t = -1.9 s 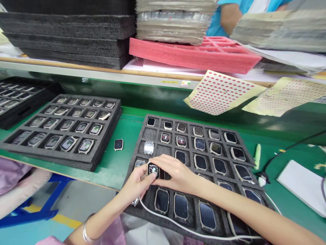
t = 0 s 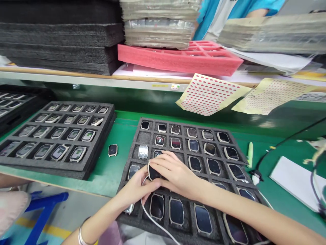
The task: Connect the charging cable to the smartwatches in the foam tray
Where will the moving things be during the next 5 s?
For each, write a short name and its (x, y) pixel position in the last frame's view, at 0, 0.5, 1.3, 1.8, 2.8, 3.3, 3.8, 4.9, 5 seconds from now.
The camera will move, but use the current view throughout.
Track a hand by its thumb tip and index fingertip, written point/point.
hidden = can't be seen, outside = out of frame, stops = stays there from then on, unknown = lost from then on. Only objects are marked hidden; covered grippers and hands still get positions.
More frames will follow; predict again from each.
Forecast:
black charging puck with white cable: (151, 174) (149, 175) (149, 174) (150, 178) (153, 172) (160, 169) (171, 164) (174, 177) (175, 178)
square smartwatch body: (154, 171) (152, 171) (153, 170) (152, 175) (172, 155) (179, 158) stops
square smartwatch body: (195, 164) (195, 164) (195, 164) (195, 164) (197, 164) (198, 164) (190, 158) (176, 175) (176, 175)
left hand: (162, 182)/(161, 168) (156, 173)/(158, 172) (148, 167)/(154, 183) (156, 177)/(155, 181) (161, 187)/(161, 178) (169, 183)/(166, 176) (182, 181)/(180, 174) (182, 177)/(182, 177) (182, 177)/(182, 177)
right hand: (154, 178)/(149, 169) (151, 184)/(148, 165) (152, 180)/(149, 164) (150, 186)/(148, 167) (169, 165)/(167, 151) (194, 166)/(188, 156) (192, 165)/(186, 150) (174, 186)/(171, 164) (174, 185)/(171, 165)

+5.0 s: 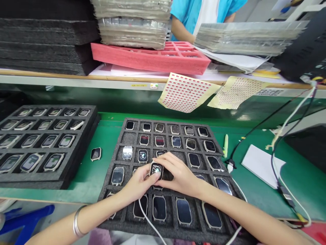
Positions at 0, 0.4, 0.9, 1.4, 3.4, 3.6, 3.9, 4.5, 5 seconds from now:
black charging puck with white cable: (155, 174) (155, 175) (156, 176) (156, 177) hidden (162, 158) (168, 169) (174, 176) (172, 172)
square smartwatch body: (194, 160) (194, 160) (194, 160) (194, 160) hidden (167, 157) (170, 167) (175, 173) (173, 169)
left hand: (162, 172)/(163, 172) (163, 175)/(163, 174) (163, 178)/(165, 173) (163, 179)/(165, 175) unknown

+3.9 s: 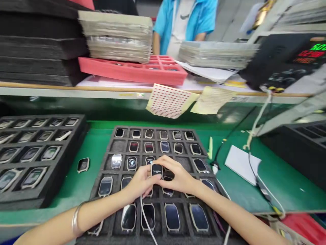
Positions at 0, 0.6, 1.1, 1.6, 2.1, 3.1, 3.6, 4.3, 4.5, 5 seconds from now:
black charging puck with white cable: (155, 174) (160, 179) (158, 176) (158, 171) (160, 172) (155, 173) (157, 177) (158, 180) stops
square smartwatch body: (157, 171) (161, 177) (159, 173) (174, 164) (183, 165) stops
square smartwatch body: (200, 165) (200, 165) (200, 165) (200, 165) (201, 166) (157, 171) (158, 175) stops
left hand: (163, 173)/(161, 173) (165, 182)/(165, 182) (165, 177)/(164, 178) (167, 182)/(166, 172) (168, 183)/(165, 177) (164, 181)/(163, 173) (165, 179)/(160, 183) (166, 182)/(162, 184) (166, 181)/(163, 182) (166, 182)/(165, 179)
right hand: (158, 177)/(153, 164) (167, 183)/(157, 169) (163, 185)/(156, 165) (173, 173)/(170, 157) (202, 171)/(193, 163) (157, 178)/(153, 166) (158, 192)/(154, 169) (159, 191)/(155, 165) (158, 190)/(156, 168) (158, 189)/(156, 169)

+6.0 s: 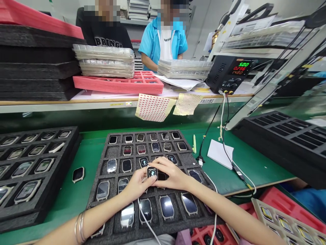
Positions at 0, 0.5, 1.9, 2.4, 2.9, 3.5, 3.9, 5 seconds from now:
black charging puck with white cable: (151, 176) (157, 176) (161, 180) (153, 185) (155, 184) stops
square smartwatch body: (152, 173) (166, 165) (187, 162) stops
square smartwatch body: (195, 176) hidden (175, 185) (155, 183) (158, 183) (159, 181) (160, 183) (188, 182)
left hand: (157, 176)/(157, 174) (165, 188)/(163, 174) (165, 200)/(166, 185) (162, 186)/(160, 191) unknown
right hand: (153, 184)/(148, 165) (167, 175)/(162, 157) (178, 194)/(170, 177) (156, 196)/(152, 176) (158, 197)/(153, 176) (160, 194)/(154, 171) (160, 196)/(156, 175) (183, 192)/(178, 179)

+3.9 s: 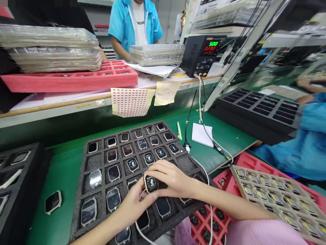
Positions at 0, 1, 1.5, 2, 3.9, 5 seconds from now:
black charging puck with white cable: (150, 185) (149, 185) (148, 185) (147, 185) (122, 164) hidden
square smartwatch body: (151, 182) (169, 159) (175, 150) stops
square smartwatch body: hidden (172, 176) (147, 185) (147, 183) (127, 160) hidden
square smartwatch body: hidden (156, 183) hidden hidden hidden (149, 170)
left hand: (158, 193)/(156, 180) (161, 201)/(154, 189) unknown
right hand: (153, 197)/(146, 176) (175, 183)/(169, 171) (151, 193)/(143, 177) (150, 192)/(143, 175) (125, 166)/(119, 156) (149, 175)/(147, 168)

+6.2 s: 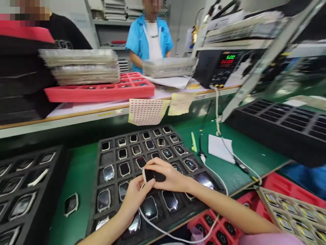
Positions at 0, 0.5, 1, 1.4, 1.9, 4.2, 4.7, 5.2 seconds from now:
black charging puck with white cable: (148, 178) (143, 179) (144, 181) (146, 182) (147, 184) (120, 170) (119, 173) (117, 176)
left hand: (154, 179)/(155, 177) (149, 176)/(152, 173) (150, 179)/(153, 175) (152, 181)/(155, 177) (154, 185)/(156, 184) (131, 183)/(133, 166) unknown
right hand: (150, 183)/(143, 171) (147, 181)/(141, 169) (148, 184)/(141, 172) (149, 185)/(143, 171) (149, 190)/(144, 173) unknown

